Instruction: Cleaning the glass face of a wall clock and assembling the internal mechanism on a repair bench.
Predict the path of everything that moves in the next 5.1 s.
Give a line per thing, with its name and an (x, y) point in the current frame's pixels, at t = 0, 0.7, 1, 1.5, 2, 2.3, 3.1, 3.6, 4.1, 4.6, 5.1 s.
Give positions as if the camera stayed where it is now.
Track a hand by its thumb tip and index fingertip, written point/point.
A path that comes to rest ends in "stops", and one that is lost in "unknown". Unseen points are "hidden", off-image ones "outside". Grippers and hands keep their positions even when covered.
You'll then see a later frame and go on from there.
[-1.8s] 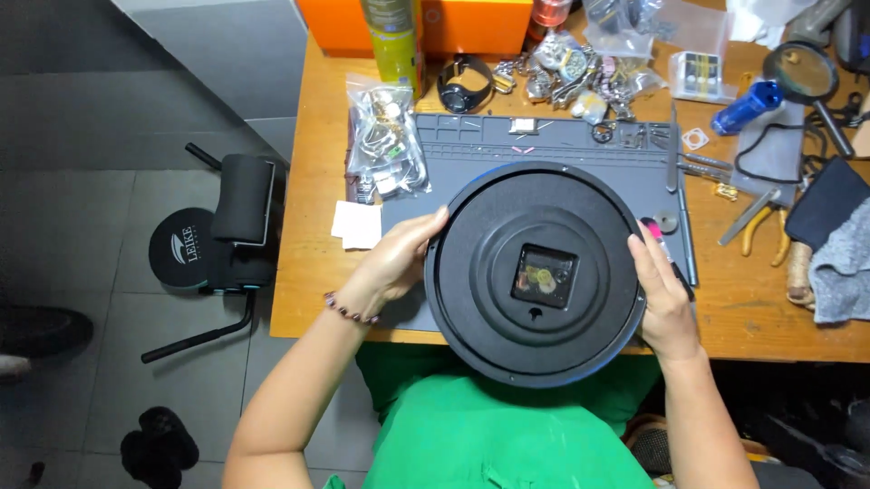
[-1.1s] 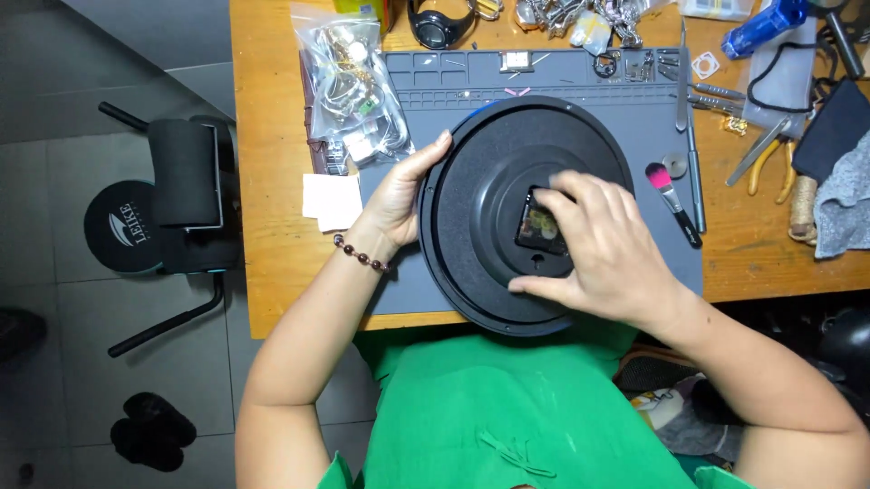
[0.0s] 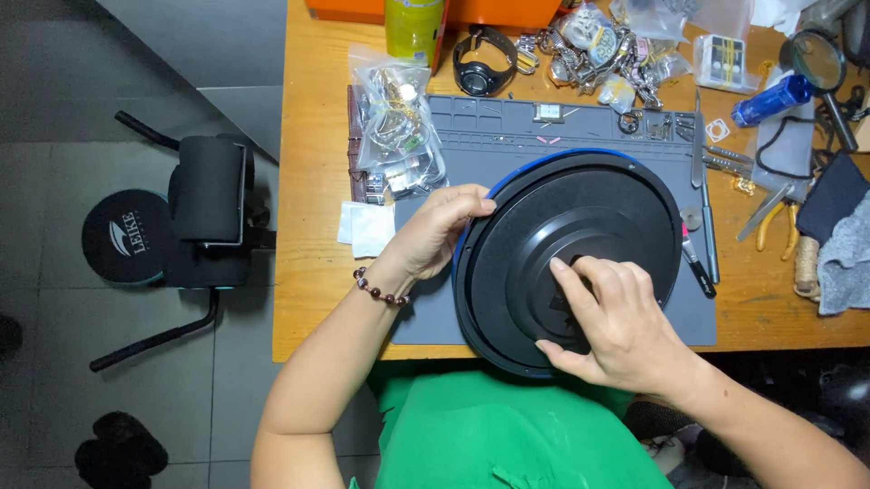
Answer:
blue-rimmed wall clock with black back: (567, 264) (542, 270) (534, 274) (533, 278) (547, 271) (605, 270) (632, 215) (628, 206) (618, 204) (628, 223) (642, 216)
left hand: (493, 194)/(504, 200) (479, 179)/(500, 203) (477, 189)/(498, 218) (489, 205)/(505, 230) (483, 186)/(485, 202) (513, 182)/(528, 182) (532, 159)/(518, 144) (518, 145)/(503, 151) (524, 147)/(503, 139) (526, 172)/(521, 153) (563, 191)/(545, 177)
right hand: (541, 342)/(554, 264) (518, 343)/(524, 277) (520, 346)/(527, 281) (527, 349)/(528, 267) (569, 391)/(567, 282) (687, 370)/(684, 321) (716, 275)/(706, 239) (702, 281)/(709, 242) (681, 276)/(719, 235) (658, 325)/(731, 280) (702, 266)/(741, 234)

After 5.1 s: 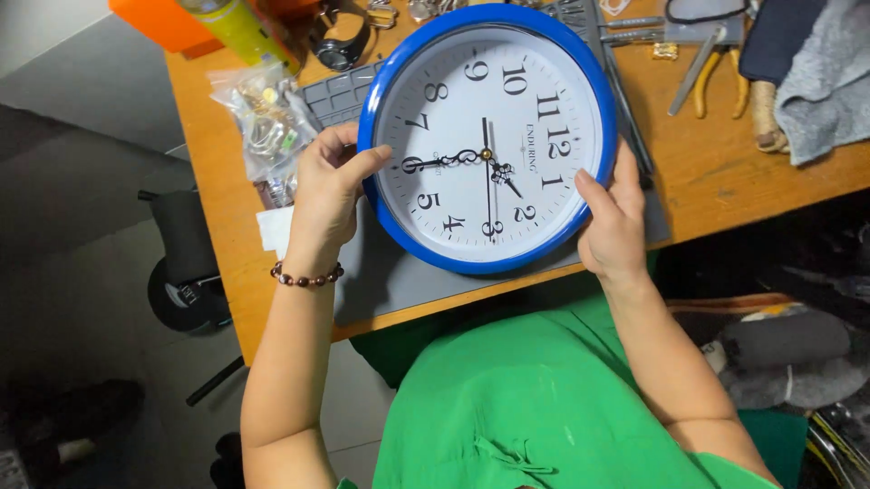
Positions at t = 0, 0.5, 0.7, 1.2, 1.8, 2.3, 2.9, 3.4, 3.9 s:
blue-rimmed wall clock with black back: (488, 143) (472, 133) (455, 139) (461, 142) (448, 145) (444, 153) (456, 148) (457, 145) (428, 38)
left hand: (392, 148)/(378, 140) (375, 122)/(361, 126) (358, 115)/(346, 96) (360, 128)/(350, 119) (356, 124)/(336, 118) (349, 125)/(343, 122) (352, 121)/(352, 110) (354, 107)/(377, 137) (258, 97)/(318, 82)
right hand: (576, 171)/(610, 122) (557, 170)/(568, 131) (537, 188)/(542, 139) (537, 186)/(543, 145) (397, 116)/(381, 105) (365, 160)/(360, 126) (536, 95)/(555, 96) (536, 105)/(528, 104) (534, 32)/outside

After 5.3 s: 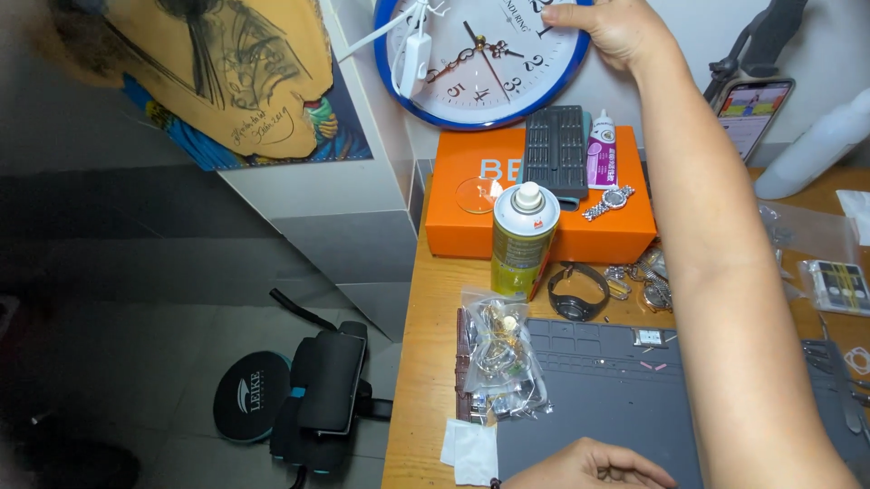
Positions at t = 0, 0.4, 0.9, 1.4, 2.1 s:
blue-rimmed wall clock with black back: (481, 34) (480, 53) (479, 59) (463, 63) (463, 63)
left hand: (645, 485)/(670, 478) (640, 484)/(663, 473) (640, 485)/(659, 469) (634, 479)/(653, 461) (631, 480)/(647, 467)
right hand: (544, 19)/outside (538, 36)/(540, 1) (540, 38)/outside (536, 56)/(528, 55) (530, 168)/(517, 154)

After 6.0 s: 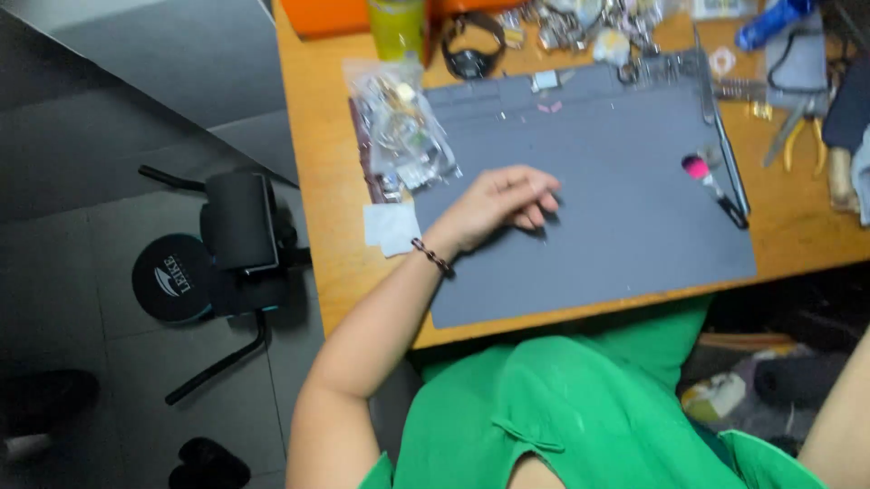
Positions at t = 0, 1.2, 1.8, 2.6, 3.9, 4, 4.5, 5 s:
blue-rimmed wall clock with black back: hidden (596, 218) (615, 222) (607, 229) (614, 223) (613, 220) (603, 188) (551, 168)
left hand: (537, 179)/(556, 179) (502, 209)/(498, 190) (514, 223)/(510, 200) (509, 225)/(511, 197) (508, 262)/(493, 217) (504, 269)/(488, 219) (493, 261)/(471, 217) (468, 257)/(440, 215)

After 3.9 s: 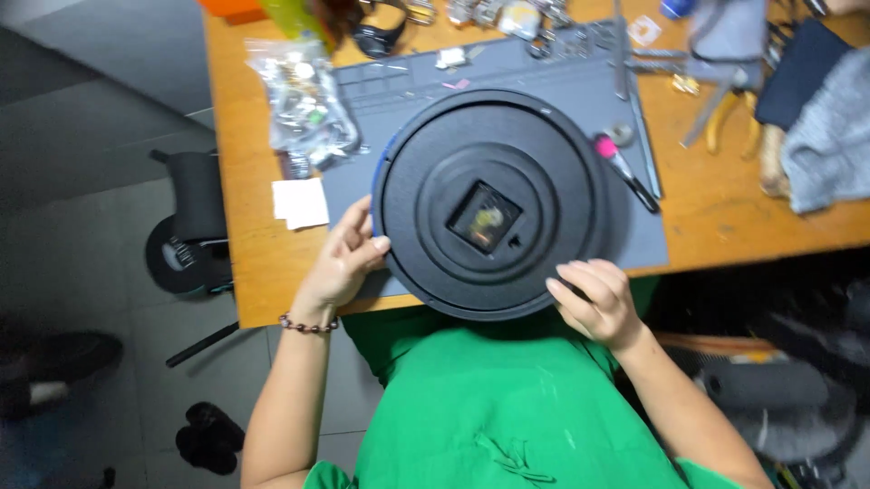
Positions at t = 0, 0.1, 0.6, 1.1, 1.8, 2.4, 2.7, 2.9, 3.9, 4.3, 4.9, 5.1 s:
blue-rimmed wall clock with black back: (489, 206) (489, 204) (470, 170) (406, 149) (76, 238) (140, 231) (247, 210) (339, 186) (489, 170) (487, 159) (482, 160) (480, 162)
slim grey screwdriver: (647, 147) (647, 147) (647, 147) (647, 147) (647, 147) (647, 147) (647, 147) (647, 147) (647, 147) (647, 147) (670, 115) (550, 258)
left hand: (387, 241)/(383, 197) (381, 247)/(375, 200) (366, 238)/(353, 196) (321, 231)/(307, 191) (51, 400)/(46, 350) (117, 372)/(94, 320) (206, 322)/(173, 288) (286, 286)/(254, 251) (436, 241)/(394, 209) (431, 240)/(399, 203) (446, 254)/(428, 209) (437, 250)/(424, 214)
right hand: (561, 290)/(548, 284) (558, 291)/(546, 286) (554, 247)/(598, 219) (550, 199)/(561, 160) (770, 192)/(763, 186) (368, 146)/(371, 142) (373, 143)/(380, 134) (446, 104)/(454, 102) (490, 262)/(498, 269) (514, 228)/(514, 225) (666, 138)/(650, 122) (582, 259)/(559, 249)

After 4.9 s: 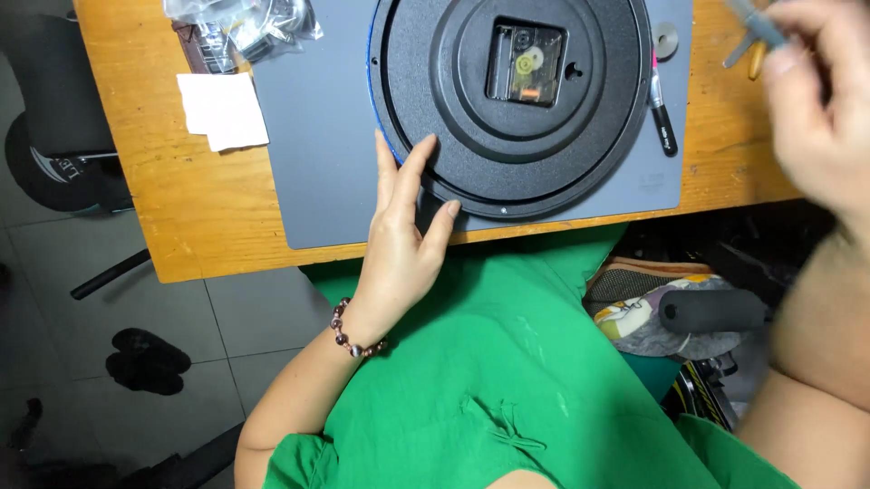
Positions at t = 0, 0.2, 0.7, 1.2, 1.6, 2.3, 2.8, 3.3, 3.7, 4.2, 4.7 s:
blue-rimmed wall clock with black back: (514, 75) (510, 78) (491, 94) (485, 95) (484, 99) (485, 96) (490, 93) (496, 84) (506, 93) (528, 96) (546, 80)
slim grey screwdriver: (761, 27) (576, 212) (531, 223) (523, 224) hidden hidden hidden hidden hidden (533, 208) (745, 77)
left hand: (451, 205)/(430, 142) (438, 199)/(424, 150) (450, 247)/(473, 221) (447, 249)/(471, 223) (444, 246)/(470, 223) (447, 240)/(472, 221) (450, 236)/(472, 217) (394, 214)/(408, 200) (411, 204)/(411, 205) (420, 207)/(413, 211) (456, 185)/(430, 202)
right hand: (770, 64)/(751, 38) (638, 227)/(611, 212) (578, 245)/(570, 261) (564, 250)/(560, 259) (531, 227)/(526, 239) (535, 224)/(534, 235) (536, 227)/(540, 230) (561, 233)/(552, 236) (566, 228)/(557, 232) (562, 197)/(571, 194) (756, 100)/(763, 87)

